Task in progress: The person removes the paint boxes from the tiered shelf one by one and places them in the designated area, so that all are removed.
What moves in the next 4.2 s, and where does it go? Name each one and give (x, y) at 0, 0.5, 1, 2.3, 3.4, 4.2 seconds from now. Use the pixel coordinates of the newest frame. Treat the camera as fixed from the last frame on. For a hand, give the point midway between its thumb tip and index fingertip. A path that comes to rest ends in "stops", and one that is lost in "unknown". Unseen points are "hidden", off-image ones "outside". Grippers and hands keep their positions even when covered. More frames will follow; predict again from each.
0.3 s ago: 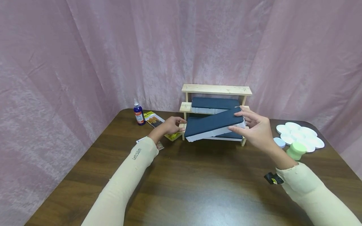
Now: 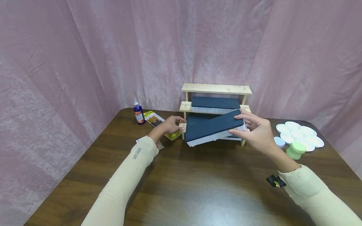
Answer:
paint box with dark blue lid and white base: (216, 128) (215, 133) (211, 139) (207, 146) (207, 151) (203, 151)
right hand: (232, 126) (230, 129) (224, 134) (221, 143) (224, 152) (220, 154)

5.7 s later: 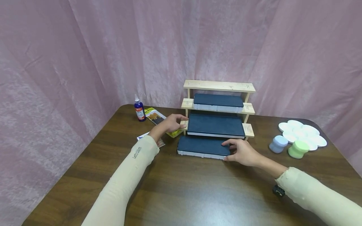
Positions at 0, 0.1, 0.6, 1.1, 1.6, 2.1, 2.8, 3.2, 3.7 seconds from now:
right hand: (220, 152) (221, 152) (221, 151) (223, 150) (229, 147) (230, 136) (231, 121) (235, 114) (233, 107)

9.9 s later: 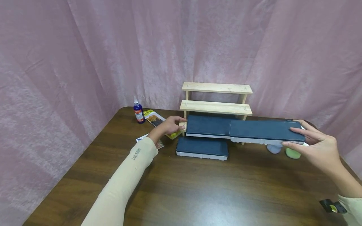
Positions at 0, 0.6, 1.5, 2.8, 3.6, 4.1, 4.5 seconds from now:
paint box with dark blue lid and white base: (266, 132) (271, 141) (264, 153) (259, 153) (256, 155) stops
right hand: (286, 136) (290, 144) (279, 152) (276, 155) (273, 159) (271, 162) (270, 162)

